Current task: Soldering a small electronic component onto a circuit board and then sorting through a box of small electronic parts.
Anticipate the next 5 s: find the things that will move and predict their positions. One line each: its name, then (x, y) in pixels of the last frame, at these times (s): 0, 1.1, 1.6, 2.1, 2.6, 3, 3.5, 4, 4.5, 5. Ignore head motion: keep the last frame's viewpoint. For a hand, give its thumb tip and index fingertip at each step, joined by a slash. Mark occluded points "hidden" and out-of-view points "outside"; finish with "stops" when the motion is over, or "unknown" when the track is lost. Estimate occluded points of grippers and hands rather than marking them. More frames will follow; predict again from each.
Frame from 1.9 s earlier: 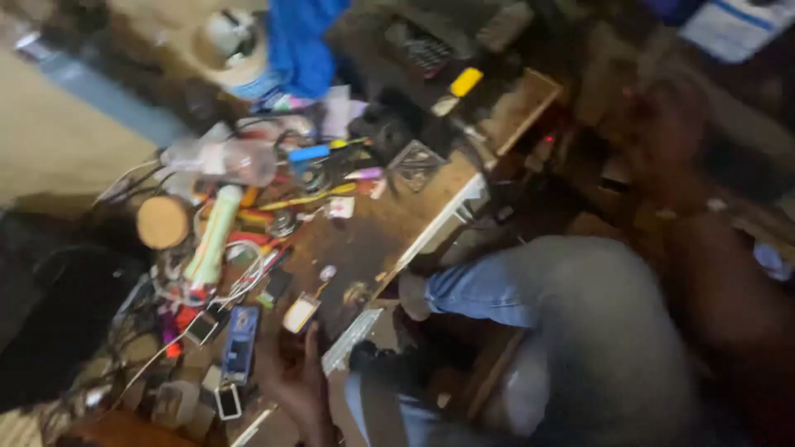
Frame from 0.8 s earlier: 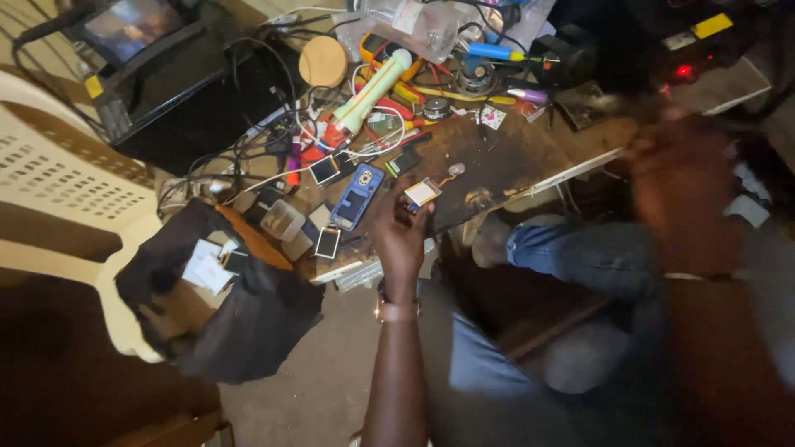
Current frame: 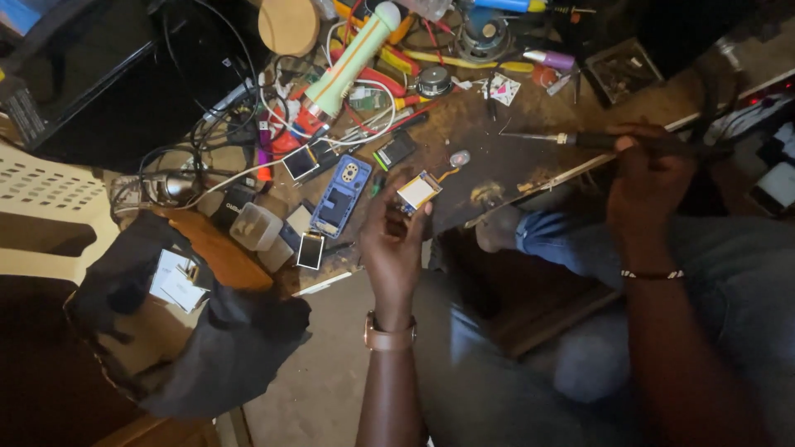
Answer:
black-handled soldering iron: (596, 140) (591, 144) (568, 157) (537, 173) (527, 176) stops
right hand: (622, 143)/(618, 136) (609, 147)/(604, 137) (598, 156)/(589, 150) (556, 169)/(545, 165) (541, 175)/(527, 167) (543, 175)/(529, 167) (541, 176)/(528, 169) (536, 179)/(524, 168) stops

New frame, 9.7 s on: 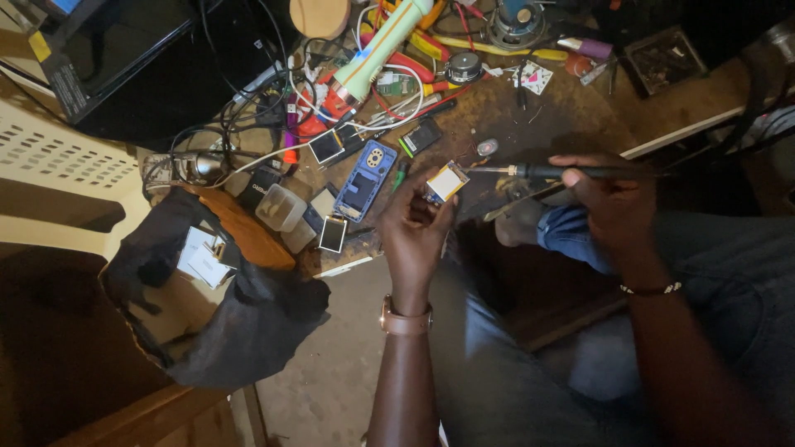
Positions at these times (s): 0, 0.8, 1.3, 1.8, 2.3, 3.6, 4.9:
right hand: (566, 172)/(555, 161) (554, 184)/(554, 175) (557, 183)/(554, 175) (558, 183)/(553, 173) (553, 181)/(550, 170) (560, 180)/(557, 173) (567, 179)/(563, 174)

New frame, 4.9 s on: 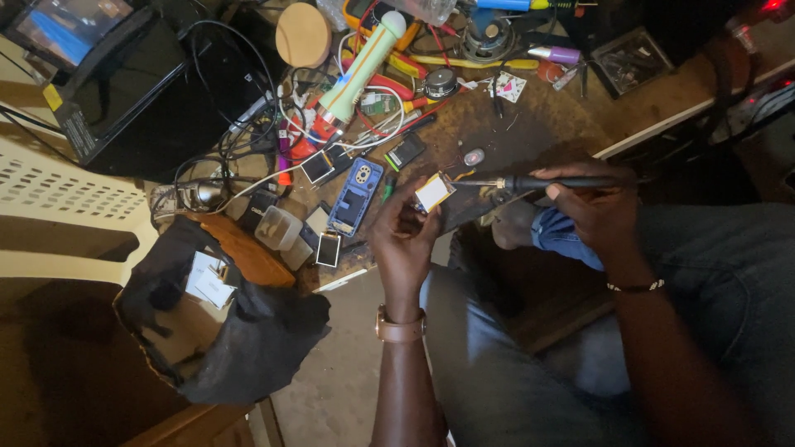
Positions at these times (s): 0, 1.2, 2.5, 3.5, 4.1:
right hand: (545, 183)/(542, 178) (544, 183)/(539, 176) (550, 181)/(545, 177) (546, 182)/(545, 179) (568, 185)/(561, 173)

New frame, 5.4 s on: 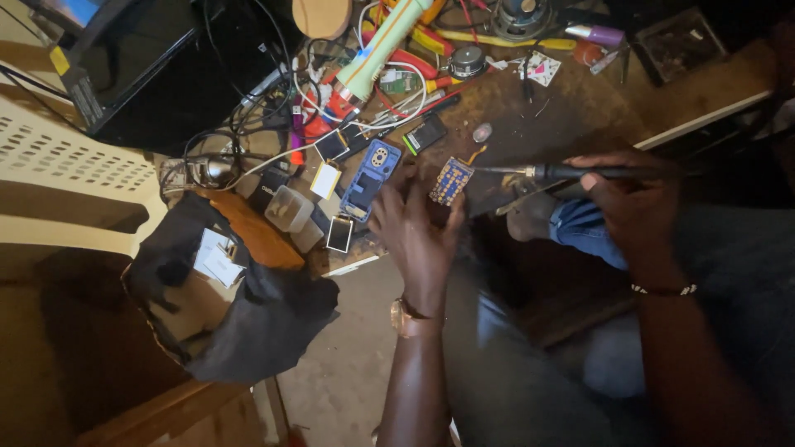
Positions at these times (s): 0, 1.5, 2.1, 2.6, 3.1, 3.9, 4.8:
black-handled soldering iron: (573, 173) (563, 174) (562, 174) (560, 173) (559, 171) (560, 170) (604, 153)
left hand: (460, 195)/(427, 165) (462, 191)/(435, 179) stops
right hand: (583, 176)/(577, 165) (572, 176)/(567, 165) (569, 176)/(560, 165) (568, 177)/(560, 164) (565, 174)/(554, 164) (566, 173)/(558, 162) (628, 164)/(622, 152)

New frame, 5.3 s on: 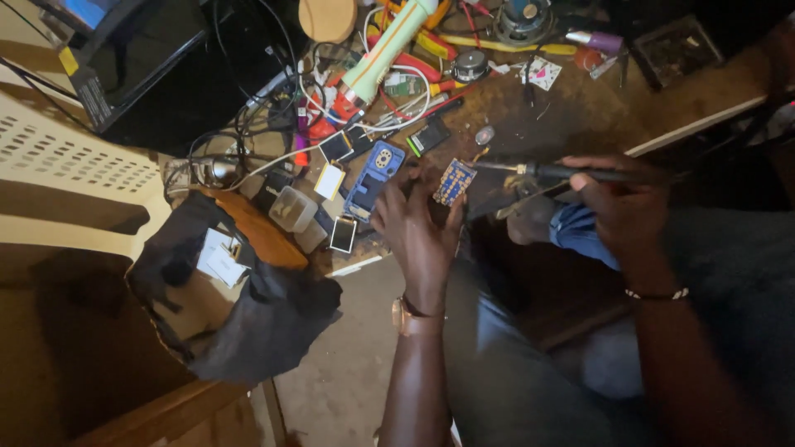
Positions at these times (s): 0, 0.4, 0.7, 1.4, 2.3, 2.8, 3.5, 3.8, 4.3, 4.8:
black-handled soldering iron: (565, 173) (561, 173) (562, 170) (562, 169) (564, 170) (557, 176) (556, 176) (564, 172) (616, 154) (567, 177)
right hand: (575, 174)/(568, 159) (569, 175)/(560, 163) (569, 175)/(561, 162) (569, 175)/(563, 162) (579, 173)/(569, 161) (563, 179)/(557, 169) (561, 178)/(557, 169) (570, 177)/(566, 168) (633, 161)/(632, 147) (575, 176)/(568, 164)

